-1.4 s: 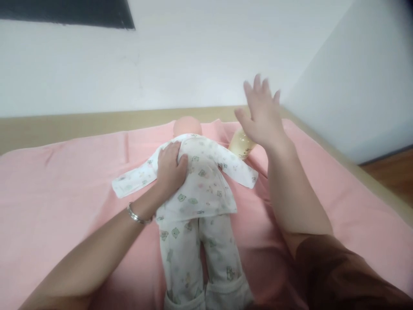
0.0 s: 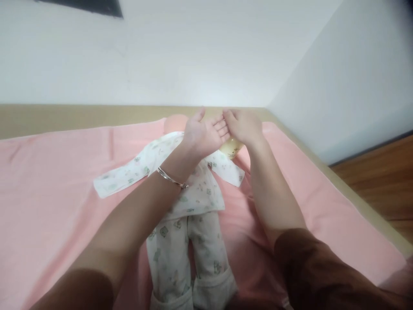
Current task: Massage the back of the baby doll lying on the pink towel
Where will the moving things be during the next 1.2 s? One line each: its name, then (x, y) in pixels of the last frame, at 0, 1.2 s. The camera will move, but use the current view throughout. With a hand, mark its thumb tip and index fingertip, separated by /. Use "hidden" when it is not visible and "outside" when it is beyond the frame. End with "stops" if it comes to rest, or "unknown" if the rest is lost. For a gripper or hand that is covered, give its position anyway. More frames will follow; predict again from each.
left hand: (207, 106)/(230, 115) (120, 94)/(164, 94)
right hand: (223, 109)/(224, 126) (221, 119)/(226, 113)

